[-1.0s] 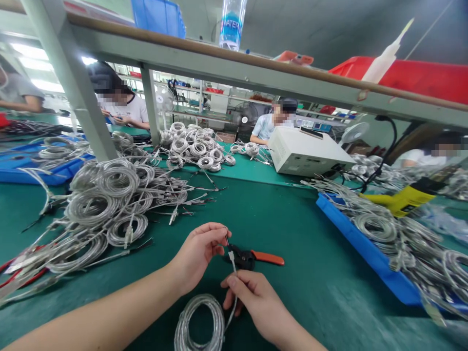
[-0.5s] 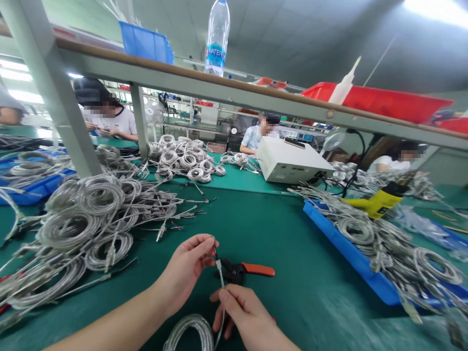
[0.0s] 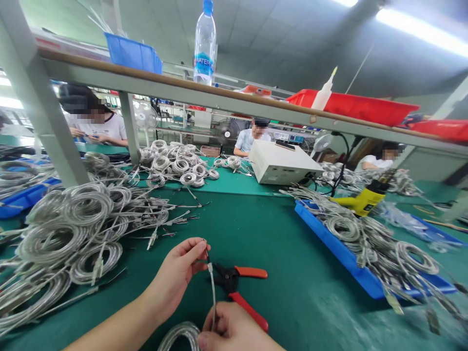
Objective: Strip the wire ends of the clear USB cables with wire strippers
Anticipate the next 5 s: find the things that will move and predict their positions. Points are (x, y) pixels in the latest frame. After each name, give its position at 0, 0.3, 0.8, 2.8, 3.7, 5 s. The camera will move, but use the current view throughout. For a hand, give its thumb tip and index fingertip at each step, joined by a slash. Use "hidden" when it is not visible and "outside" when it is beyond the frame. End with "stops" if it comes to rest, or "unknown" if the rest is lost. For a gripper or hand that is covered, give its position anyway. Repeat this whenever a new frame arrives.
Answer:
coiled clear USB cable: (180, 340) (154, 341) (150, 323) (149, 330) (157, 326) (170, 324)
left hand: (208, 242)/(207, 246) (223, 243)/(219, 251) (229, 258)/(227, 267) (245, 279)/(243, 297) (247, 283)/(244, 308) (241, 279)/(236, 296)
right hand: (194, 344)/(205, 335) (161, 324)/(178, 325) (213, 276)/(213, 287) (241, 273)/(247, 296) (244, 280)/(244, 297) (251, 272)/(242, 282)

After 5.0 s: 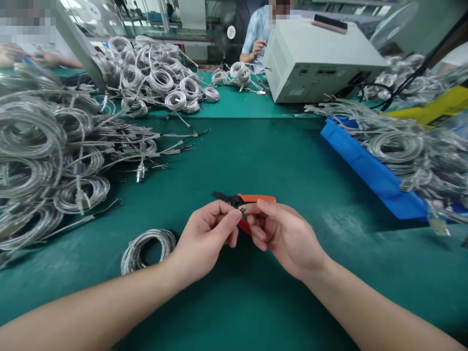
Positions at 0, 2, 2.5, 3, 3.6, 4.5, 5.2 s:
coiled clear USB cable: (148, 253) (68, 301) hidden hidden hidden hidden hidden
left hand: (243, 207)/(238, 223) (199, 162)/(196, 171) unknown
right hand: (259, 199)/(246, 210) (231, 220)/(228, 228) unknown

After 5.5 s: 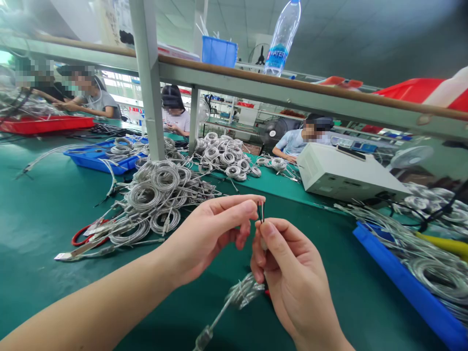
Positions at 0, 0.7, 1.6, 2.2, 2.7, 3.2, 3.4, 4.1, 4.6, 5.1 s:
coiled clear USB cable: (246, 291) (244, 296) (241, 284) (265, 281) (294, 295) (228, 286) (226, 303) (221, 269) (217, 268) (217, 269)
left hand: (258, 205)/(267, 209) (259, 227)/(254, 224) (284, 255)/(274, 282) (268, 297)/(276, 255) (252, 315)/(254, 307) (164, 289)/(174, 283) (275, 273)/(268, 266) (286, 269)/(278, 278) (284, 270)/(276, 276) (284, 274)/(276, 278)
right hand: (264, 221)/(257, 232) (255, 233)/(250, 240) (316, 215)/(312, 220) (313, 220)/(305, 228) (360, 214)/(347, 224) (292, 244)/(282, 253) (294, 260)/(285, 266) (289, 266)/(278, 268) (282, 269)/(275, 270) (283, 268)/(279, 273)

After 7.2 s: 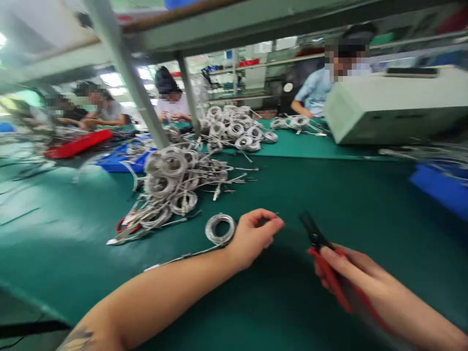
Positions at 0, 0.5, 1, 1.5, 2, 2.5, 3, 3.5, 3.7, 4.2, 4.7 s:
red-handled wire strippers: (324, 255) (316, 256) (314, 259) stops
left hand: (292, 220)/(283, 223) (297, 223)/(286, 231) stops
right hand: (326, 250)/(325, 279) (314, 251)/(318, 279) (310, 253)/(318, 282) (307, 252)/(318, 281) (307, 252)/(318, 281) (305, 253)/(318, 281) stops

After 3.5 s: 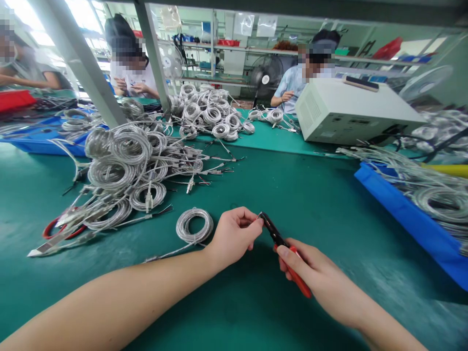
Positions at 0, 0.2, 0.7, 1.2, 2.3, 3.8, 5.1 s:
right hand: (277, 245)/(286, 269) (275, 245)/(285, 268) (275, 244)/(284, 267) (275, 244)/(285, 267) (275, 244)/(284, 267) (273, 252)/(281, 259) (286, 249)/(286, 248)

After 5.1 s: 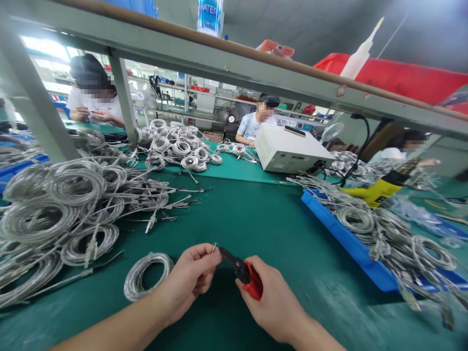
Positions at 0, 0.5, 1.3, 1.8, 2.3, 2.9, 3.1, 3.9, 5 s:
coiled clear USB cable: (149, 277) (150, 277) (149, 276) (147, 277) (145, 277) (145, 278) (145, 278) (149, 278) (157, 242)
red-handled wire strippers: (245, 274) (246, 272) (249, 277) (246, 282) (239, 286) (239, 287) (242, 281) (249, 264) (289, 293)
left hand: (224, 251)/(213, 260) (223, 252)/(211, 260) (221, 251)/(210, 259) (222, 253)/(211, 264) (223, 255)/(209, 269) (223, 254)/(211, 268) (224, 253)/(212, 264) (234, 268)/(229, 275) (248, 235)/(242, 238)
right hand: (247, 283)/(247, 281) (249, 285)/(245, 270) (235, 286)/(243, 286) (241, 289)/(237, 295) (237, 291)/(234, 298) (237, 293)/(234, 300) (241, 283)/(235, 289) (243, 266)/(238, 256) (221, 292)/(216, 256)

